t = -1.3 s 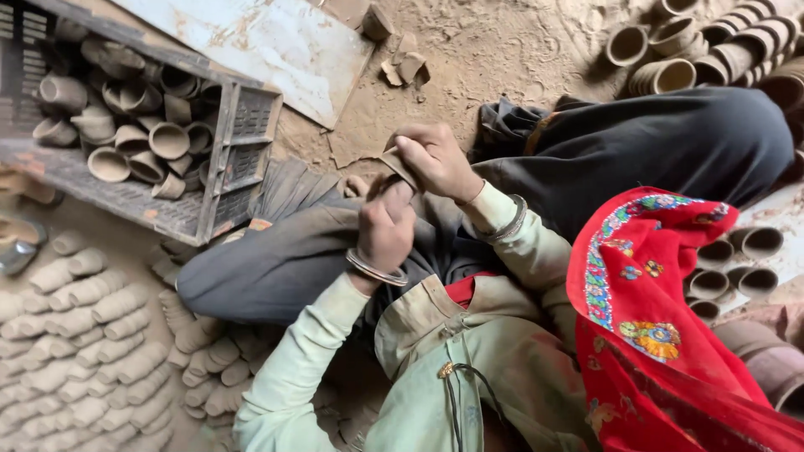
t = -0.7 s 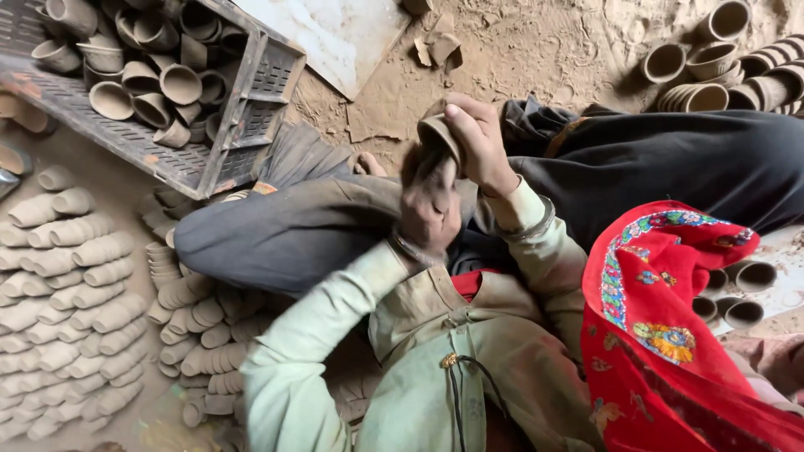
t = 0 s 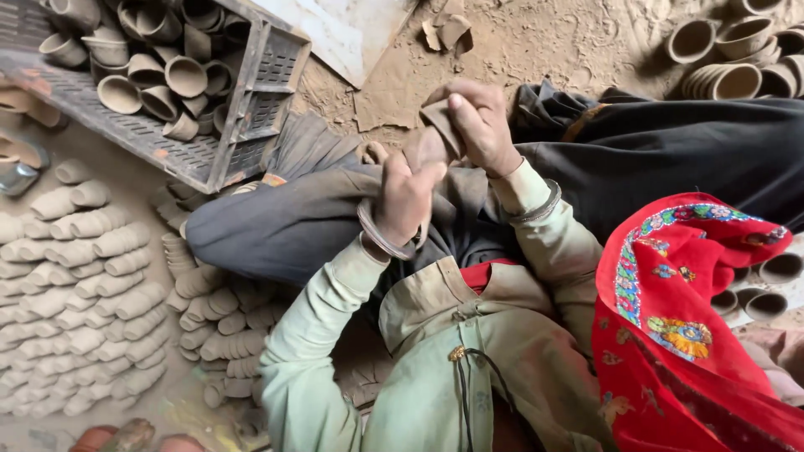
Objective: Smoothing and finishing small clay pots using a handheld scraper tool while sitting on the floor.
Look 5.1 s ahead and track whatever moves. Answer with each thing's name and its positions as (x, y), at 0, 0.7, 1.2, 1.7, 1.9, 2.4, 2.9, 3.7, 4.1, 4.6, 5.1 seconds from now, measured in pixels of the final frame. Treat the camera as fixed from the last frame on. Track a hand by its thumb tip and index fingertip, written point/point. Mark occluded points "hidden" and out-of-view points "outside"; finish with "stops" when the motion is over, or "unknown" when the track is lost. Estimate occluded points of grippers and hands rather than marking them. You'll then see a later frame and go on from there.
small clay pot: (445, 127) (442, 134) (442, 124) (466, 114) (466, 103) (436, 108) (458, 104) (456, 112) (456, 117) (451, 125) (453, 116)
flat brown sanding sheet: (426, 153) (380, 137) (432, 163) (357, 160) (370, 162) (373, 172) (385, 173) (377, 152) (428, 151) (436, 169) (424, 184)
left hand: (447, 168)/(456, 157) (449, 163)/(450, 148) (450, 170)/(455, 142) (338, 159)/(329, 115) (335, 155)/(337, 114) (333, 161)/(348, 127) (346, 165)/(352, 130) (448, 162)/(455, 131) (463, 155)/(464, 132) (456, 169)/(458, 151) (434, 175)/(439, 151)
right hand: (448, 98)/(430, 106) (453, 97)/(436, 115) (445, 90)/(432, 95) (477, 66)/(434, 107) (478, 60)/(431, 100) (472, 81)/(423, 95) (498, 54)/(436, 81) (466, 91)/(435, 93) (465, 90)/(442, 97) (457, 97)/(442, 109) (470, 91)/(441, 100)

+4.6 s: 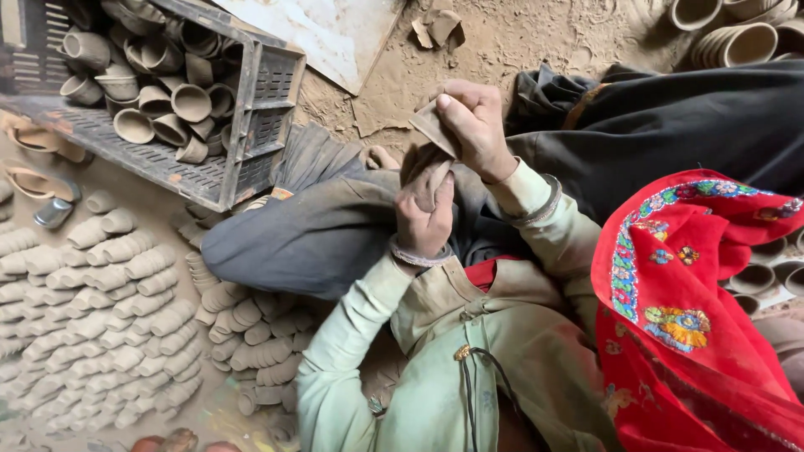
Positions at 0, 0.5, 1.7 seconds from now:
flat brown sanding sheet: (427, 172) (415, 189) (412, 190)
left hand: (448, 171)/(448, 152) (424, 180)/(428, 154) (442, 179)/(447, 163)

